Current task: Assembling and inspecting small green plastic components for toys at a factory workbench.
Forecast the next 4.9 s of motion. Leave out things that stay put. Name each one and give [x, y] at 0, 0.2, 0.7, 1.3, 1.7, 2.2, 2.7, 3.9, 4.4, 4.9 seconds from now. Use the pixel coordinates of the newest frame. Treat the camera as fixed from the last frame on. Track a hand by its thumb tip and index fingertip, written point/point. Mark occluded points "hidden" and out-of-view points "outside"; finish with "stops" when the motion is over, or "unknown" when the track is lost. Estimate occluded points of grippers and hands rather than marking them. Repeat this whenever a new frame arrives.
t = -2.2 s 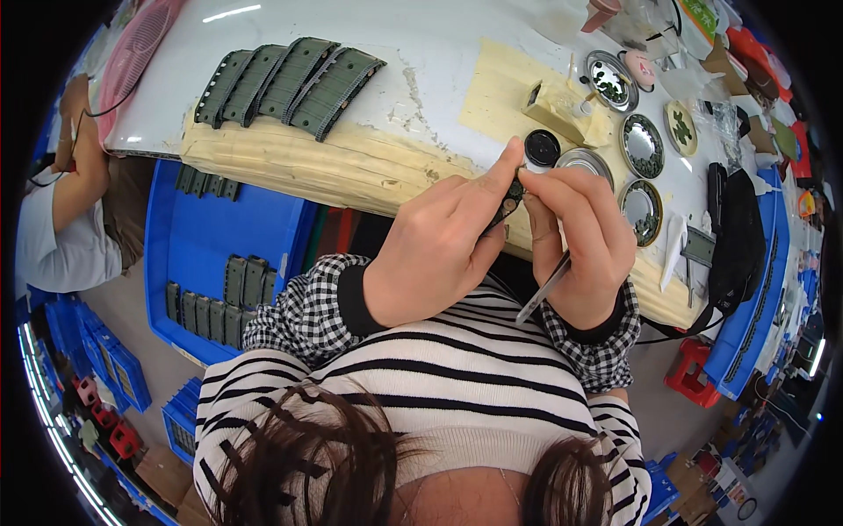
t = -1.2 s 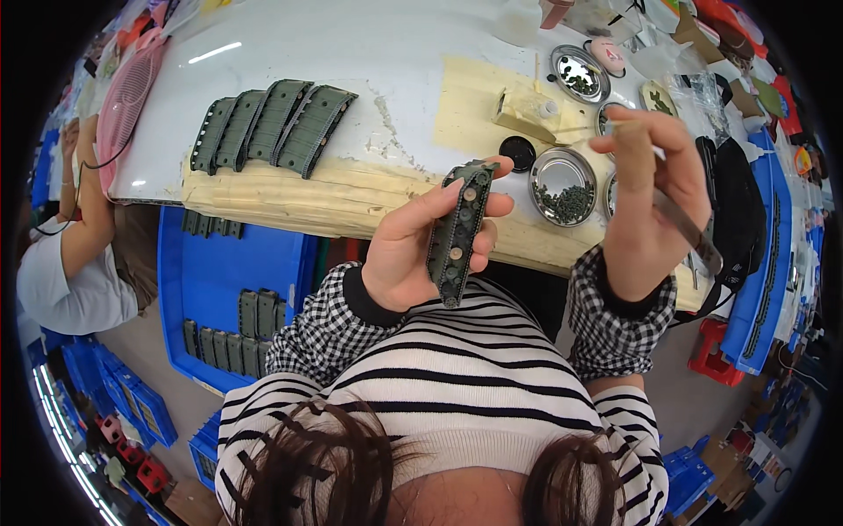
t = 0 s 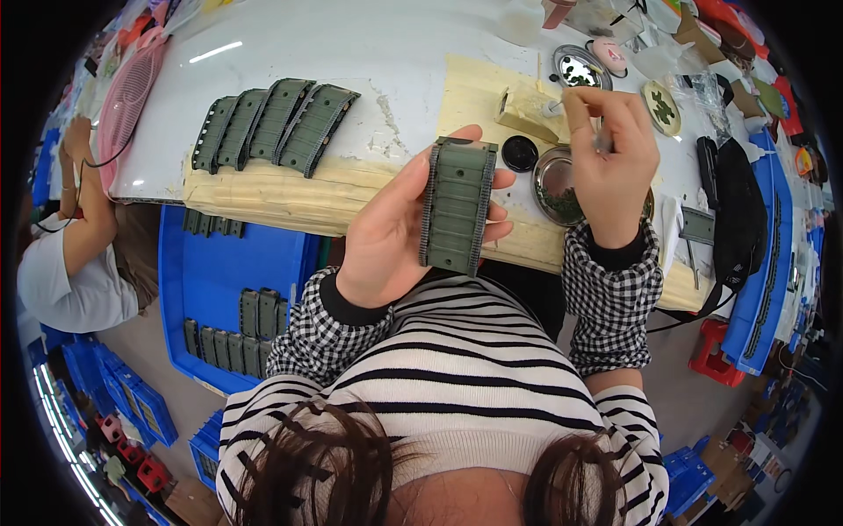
metal tweezers: [605, 138] [643, 179] [618, 222] [603, 179] [594, 158] [587, 268] [572, 255] [597, 264] [562, 279] [547, 260]
thin glue applicator stick: [560, 101] [607, 85] [527, 158] [562, 100] [552, 96] [552, 96] [552, 96] hidden hidden hidden
green plastic toy part: [457, 208] [460, 193] [462, 211] [473, 194] [466, 198] [472, 208] [471, 210] [347, 170] [201, 298] [195, 310]
pair of green plastic toy parts: [298, 126] [298, 126] [298, 126] [298, 126] [298, 126] [298, 126] [298, 126] [300, 131] [186, 288] [183, 299]
left hand: [420, 158]/[474, 136] [451, 184]/[463, 128] [489, 225]/[495, 157] [464, 206]/[478, 157] [424, 196]/[468, 162] [425, 196]/[479, 178] [446, 204]/[474, 162] [378, 173]/[346, 126] [217, 295]/[194, 284] [205, 275]/[196, 269]
right hand: [575, 104]/[577, 95] [605, 106]/[609, 98] [541, 152]/[539, 139] [584, 97]/[589, 88] [571, 111]/[583, 88] [523, 201]/[541, 148] [504, 217]/[521, 152] [549, 215]/[548, 187] [502, 226]/[494, 196] [496, 220]/[481, 189]

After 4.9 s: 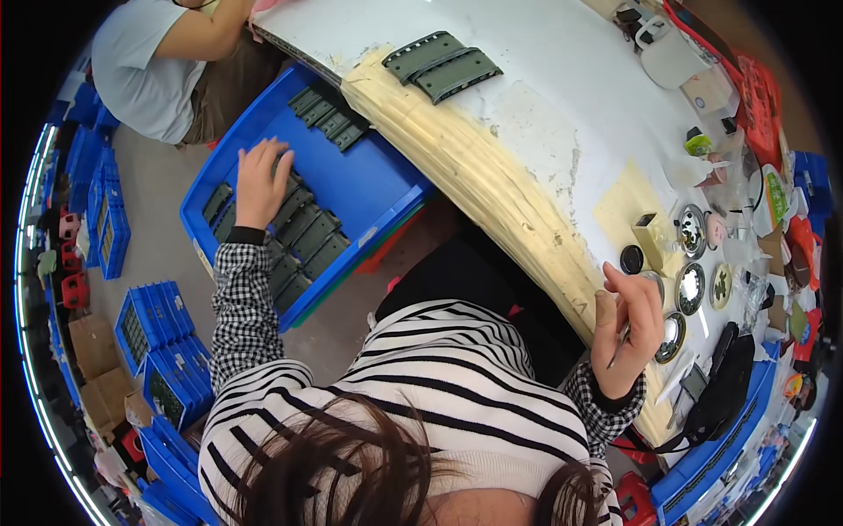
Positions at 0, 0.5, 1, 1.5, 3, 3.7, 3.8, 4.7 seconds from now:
metal tweezers: [619, 342] [613, 348] [569, 336] [544, 337] [540, 332] [541, 337] [535, 328] [582, 342]
green plastic toy part: [275, 178] [267, 186] [256, 196] [256, 196] [256, 196] hidden hidden hidden
pair of green plastic toy parts: [259, 159] [255, 166] [251, 175] stops
green plastic toy part: [457, 75] [477, 74] [250, 159] [251, 167] hidden hidden hidden hidden
bunch of three green toy parts: [335, 121] [335, 121] [335, 121] [335, 121] [353, 134] [294, 148] [269, 132] [555, 115]
left hand: [290, 156]/[283, 144] [457, 92]/[448, 76] [249, 167]/[240, 165] [297, 208]/[289, 206] [367, 160]/[354, 122] [295, 169]/[294, 147] [238, 156]/[267, 121] [526, 52]/[562, 98]
right hand: [600, 294]/[610, 267] [597, 297]/[607, 276] [546, 287]/[546, 259] [521, 286]/[519, 255] [515, 289]/[520, 260] [514, 290]/[518, 262] [507, 284]/[511, 255] [555, 295]/[569, 266]

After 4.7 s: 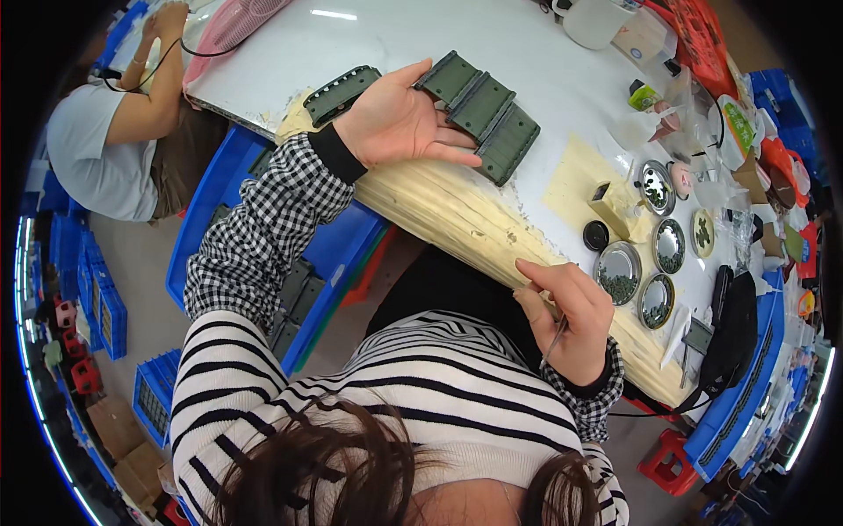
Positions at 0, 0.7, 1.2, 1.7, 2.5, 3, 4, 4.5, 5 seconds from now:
metal tweezers: [556, 335] [554, 339] [547, 337] [542, 335] [519, 353] [518, 359] [519, 363] [501, 362] [498, 357]
green plastic toy part: [340, 93] [340, 93] [340, 93] [340, 93] [340, 93] [340, 93] [347, 83] [221, 183] [246, 167]
bunch of three green toy parts: [479, 113] [474, 101] [477, 99] [533, 84] [546, 78] stops
green plastic toy part: hidden hidden hidden hidden [276, 158] [250, 86] [490, 41] stops
left hand: [436, 58]/[486, 92] [467, 51]/[439, 64] [484, 163]/[491, 67] [513, 65]/[559, 84] [279, 169]/[273, 149] [220, 60]/[231, 60] [360, 97]/[345, 50] [229, 192]/[217, 177] [250, 174]/[237, 157]
right hand: [518, 295]/[524, 264] [523, 296]/[524, 268] [511, 295]/[516, 266] [509, 299]/[511, 272] [483, 315]/[479, 286] [479, 321]/[481, 289] [484, 322]/[480, 294] [468, 327]/[454, 300] [466, 325]/[454, 298]

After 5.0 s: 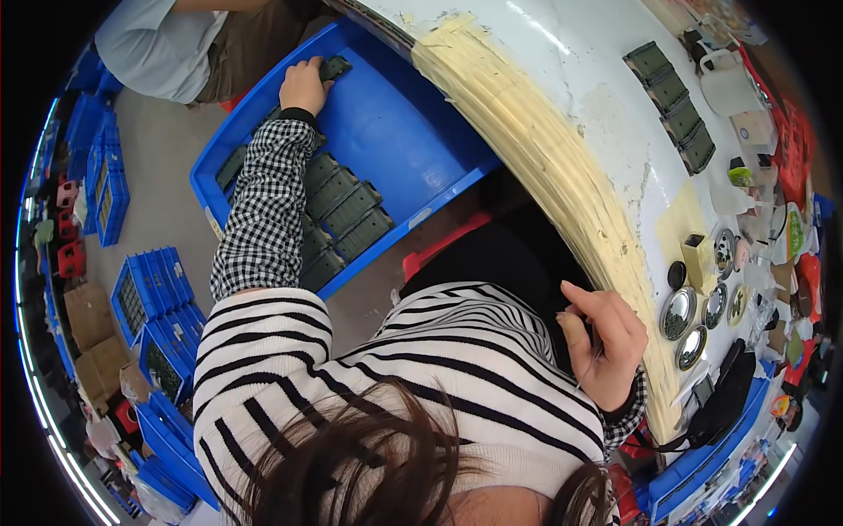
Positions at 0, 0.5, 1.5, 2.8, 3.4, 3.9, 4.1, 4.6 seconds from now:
metal tweezers: [589, 358] [586, 361] [576, 360] [617, 345] [610, 348] [606, 346] [608, 348] [601, 357]
bunch of three green toy parts: hidden hidden [389, 141] [506, 34] [529, 40] [555, 19] [577, 17] [592, 18]
right hand: [562, 317]/[569, 289] [561, 318]/[567, 289] [548, 315]/[560, 288] [590, 301]/[605, 275] [583, 304]/[598, 278] [580, 301]/[595, 278] [581, 305]/[596, 280] [571, 311]/[584, 283]

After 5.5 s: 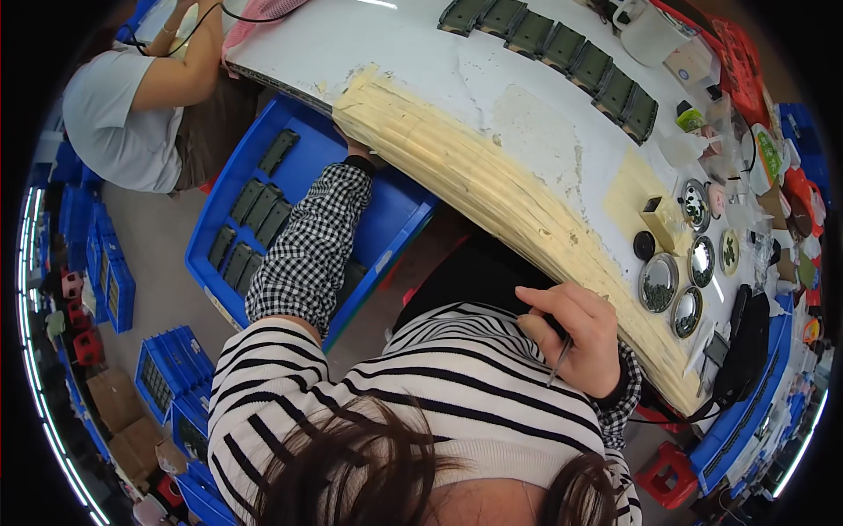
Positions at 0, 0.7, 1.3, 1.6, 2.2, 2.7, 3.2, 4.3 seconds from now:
metal tweezers: [560, 358] [559, 364] [561, 353] [579, 358] [604, 345] [595, 352] [578, 355] [557, 397]
bunch of three green toy parts: hidden [398, 172] [280, 190] [471, 127] [512, 119] [521, 122] [546, 124] [550, 116]
green plastic toy part: hidden [345, 153] [345, 153] hidden hidden hidden hidden [289, 225]
left hand: [402, 146]/[390, 109] [406, 210]/[397, 171] [226, 225]/[269, 171] [408, 70]/[478, 104] [569, 78]/[536, 106] [586, 107]/[552, 77] [491, 121]/[554, 138] [267, 201]/[291, 195]
right hand: [522, 321]/[526, 294] [521, 328]/[522, 300] [522, 312]/[528, 286] [544, 316]/[552, 289] [568, 309]/[577, 281] [560, 316]/[566, 288] [541, 318]/[545, 289] [529, 366]/[515, 320]

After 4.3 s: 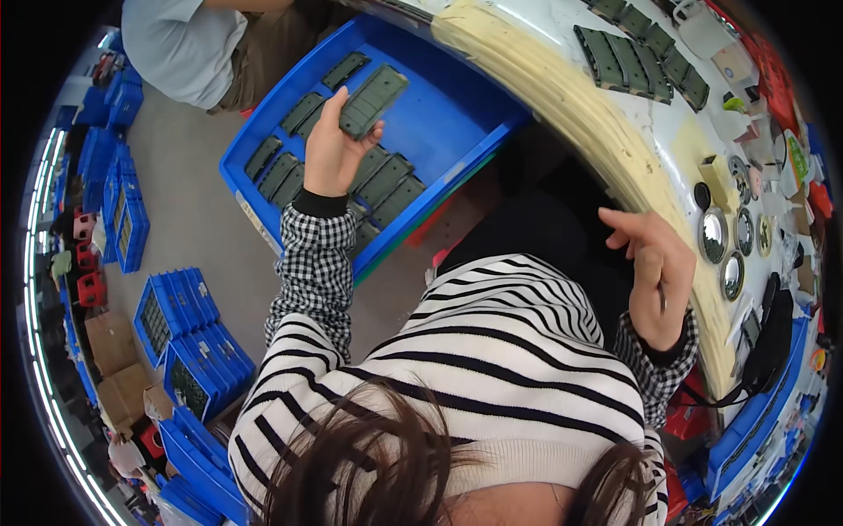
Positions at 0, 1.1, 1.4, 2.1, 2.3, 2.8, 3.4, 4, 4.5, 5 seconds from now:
metal tweezers: [660, 292] [732, 328] [738, 296] [728, 263] [730, 264] [747, 252] [727, 287] [724, 287] [739, 249] [731, 243]
green plastic toy part: [373, 101] [652, 177] [705, 154] [710, 174] [712, 181] [709, 226] [706, 225] [703, 224] [703, 175] [691, 161]
left hand: [341, 92]/[365, 94] [649, 186]/[653, 173] [692, 168]/[688, 159] [689, 181]/[668, 118] [687, 176]/[682, 154] [705, 199]/[693, 223] [704, 191]/[694, 215] [698, 193]/[691, 218] [693, 179]/[683, 133] [674, 157]/[673, 145]
right hand: [641, 243]/[612, 214] [767, 337]/[723, 267] [737, 276]/[733, 260] [714, 238]/[712, 236] [719, 239]/[713, 235] [736, 230]/[718, 220] [698, 260]/[712, 224] [699, 257]/[709, 223] [729, 224]/[719, 215] [718, 215]/[711, 210]

